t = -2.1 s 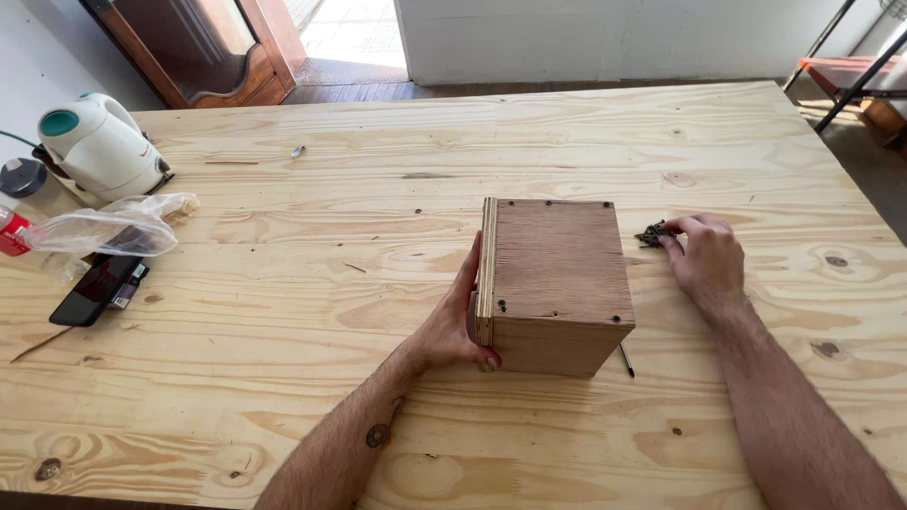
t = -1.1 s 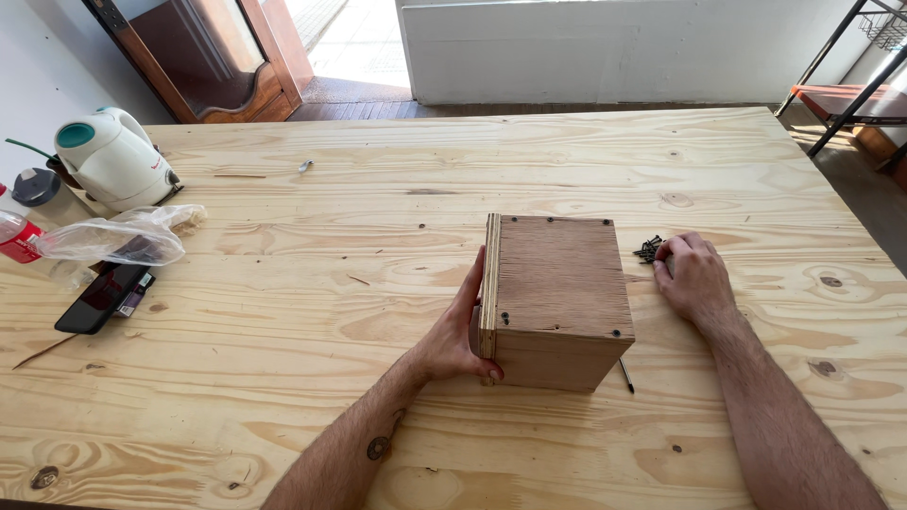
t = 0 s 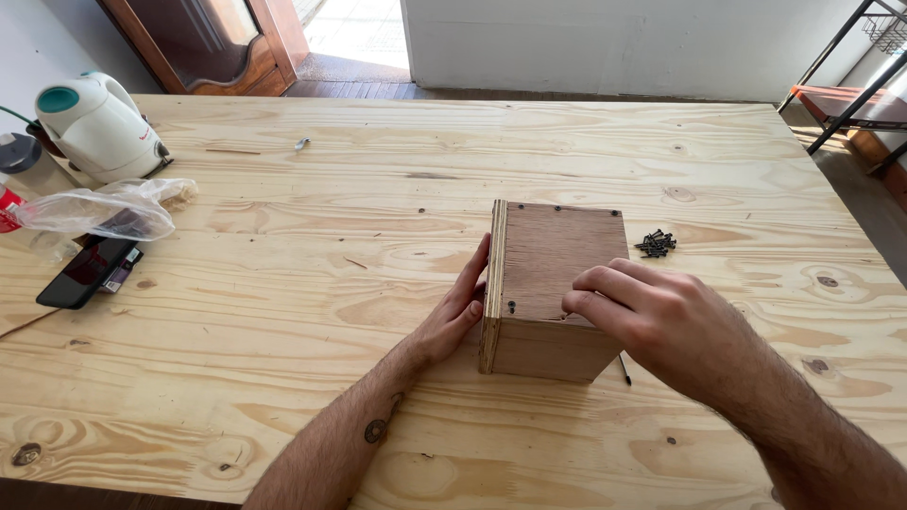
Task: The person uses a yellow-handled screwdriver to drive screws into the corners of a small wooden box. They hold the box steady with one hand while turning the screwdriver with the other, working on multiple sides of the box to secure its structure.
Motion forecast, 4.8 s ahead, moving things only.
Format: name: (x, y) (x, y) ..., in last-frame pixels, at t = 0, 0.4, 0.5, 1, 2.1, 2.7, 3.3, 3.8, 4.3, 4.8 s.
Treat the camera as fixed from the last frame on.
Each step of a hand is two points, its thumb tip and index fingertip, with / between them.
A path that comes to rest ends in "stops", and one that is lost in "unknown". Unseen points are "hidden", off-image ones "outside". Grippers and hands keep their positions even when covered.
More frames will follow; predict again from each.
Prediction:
yellow-handled screwdriver: (624, 368) (624, 368) (624, 368) (624, 368) (689, 208) (571, 230) (546, 225) (541, 220) (531, 223) (535, 213)
left hand: (477, 304)/(486, 237) (478, 303)/(487, 237) (478, 303)/(487, 237) (481, 303)/(490, 237) (479, 350)/(487, 238) stops
right hand: (602, 312)/(571, 309) (588, 308)/(566, 306) (588, 305)/(568, 305) (605, 304)/(551, 256) (688, 211)/(695, 152) (576, 244)/(601, 133) (548, 237)/(565, 125) (543, 231)/(560, 116) (537, 232)/(518, 147) (545, 172)/(506, 133)

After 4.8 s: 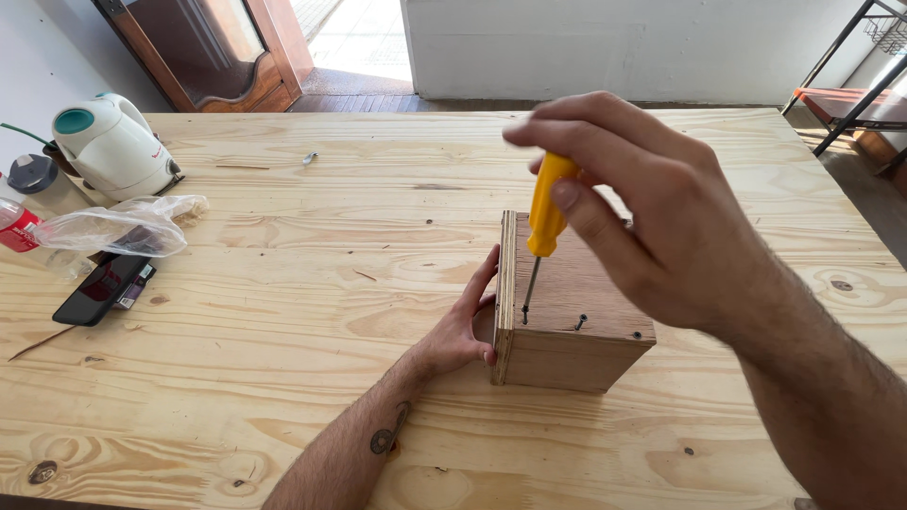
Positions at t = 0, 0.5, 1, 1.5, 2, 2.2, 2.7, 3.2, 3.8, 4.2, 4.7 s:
right hand: (556, 183)/(516, 146) (525, 191)/(514, 115) (505, 207)/(499, 149) (496, 223)/(481, 155) (509, 211)/(508, 132) (541, 183)/(505, 149) (509, 204)/(492, 159) (520, 203)/(503, 127) (506, 228)/(491, 152) (528, 233)/(500, 190) (570, 207)/(497, 159)

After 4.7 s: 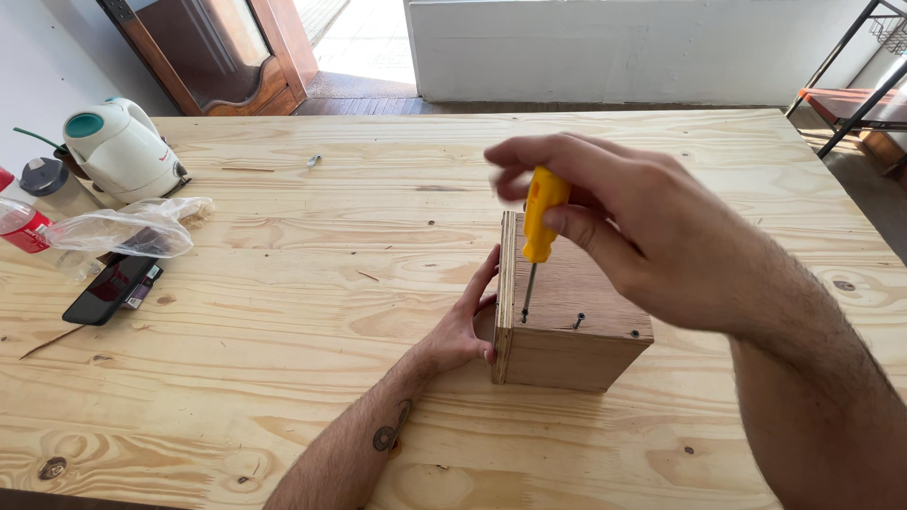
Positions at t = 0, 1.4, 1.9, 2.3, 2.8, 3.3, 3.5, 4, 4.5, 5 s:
yellow-handled screwdriver: (540, 229) hidden hidden (528, 282) (535, 293) (543, 306) (574, 248) (545, 291) (544, 283) (544, 276)
black screw: (524, 316) (542, 325) stops
left hand: (487, 353)/(495, 247) (570, 148)/(576, 207) (569, 151)/(586, 202) (491, 140)/(518, 211) (571, 174)/(598, 211) (537, 181)/(544, 242) (586, 174)/(599, 224) (558, 147)/(560, 225) (598, 163)/(601, 225) (634, 168)/(610, 238)
right hand: (564, 208)/(492, 162) (672, 340)/(591, 263) (625, 364)/(597, 263) (627, 366)/(597, 272) (634, 349)/(602, 271) stops

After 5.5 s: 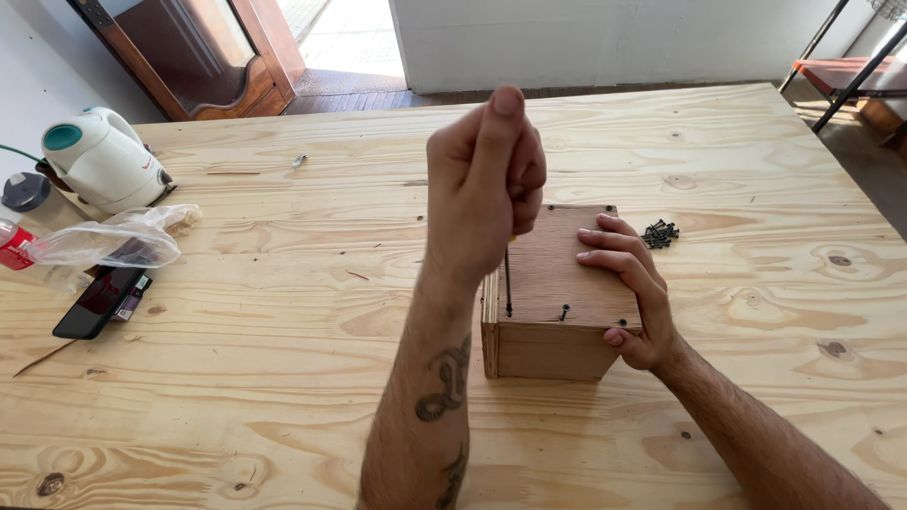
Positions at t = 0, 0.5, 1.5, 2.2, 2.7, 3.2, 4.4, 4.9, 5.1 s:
yellow-handled screwdriver: (507, 255) hidden hidden hidden (514, 219) (496, 284) hidden (506, 219) (506, 232)
left hand: (513, 93)/(516, 174) (503, 137)/(534, 178) (510, 153)/(533, 199) (514, 158)/(547, 193) (506, 132)/(532, 189) (426, 147)/(469, 220) (520, 121)/(544, 178) (477, 134)/(519, 200) (523, 148)/(542, 215)

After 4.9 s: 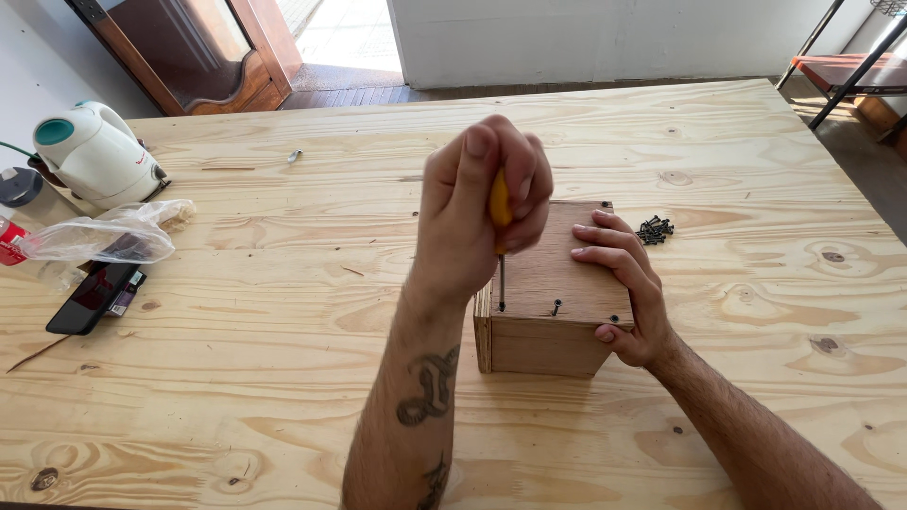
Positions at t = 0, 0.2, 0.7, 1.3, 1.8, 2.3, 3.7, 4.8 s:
yellow-handled screwdriver: (500, 215) (500, 228) (499, 261) (505, 286) (508, 249) (511, 214) (518, 226) (499, 297)
left hand: (471, 130)/(513, 197) (516, 144)/(535, 211) (480, 104)/(495, 183) (511, 149)/(512, 246) (513, 122)/(541, 183) (505, 106)/(539, 164) (513, 135)/(535, 200) (519, 143)/(534, 203)

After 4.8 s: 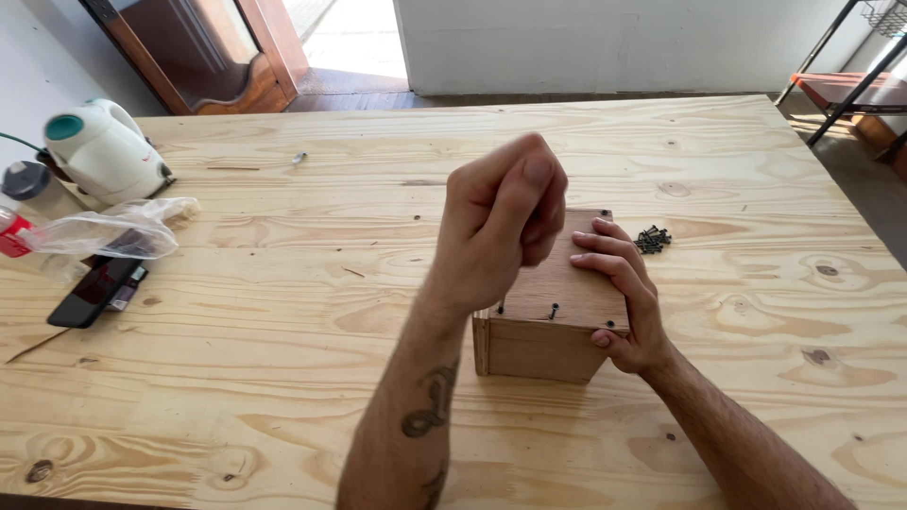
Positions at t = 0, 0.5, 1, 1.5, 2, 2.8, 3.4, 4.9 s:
yellow-handled screwdriver: (505, 297) (500, 285) (496, 273) (500, 275) hidden hidden hidden (491, 276)
left hand: (528, 148)/(541, 206) (510, 154)/(543, 189) (502, 134)/(490, 209) (518, 136)/(531, 216) (551, 152)/(556, 211) (504, 141)/(526, 200) (546, 157)/(566, 203) (473, 151)/(497, 215)
right hand: (592, 348)/(572, 257) (592, 345)/(574, 258) (590, 348)/(570, 259) (590, 347)/(569, 257) (587, 345)/(570, 256) (591, 345)/(572, 256) (596, 330)/(575, 258) (591, 345)/(572, 256)

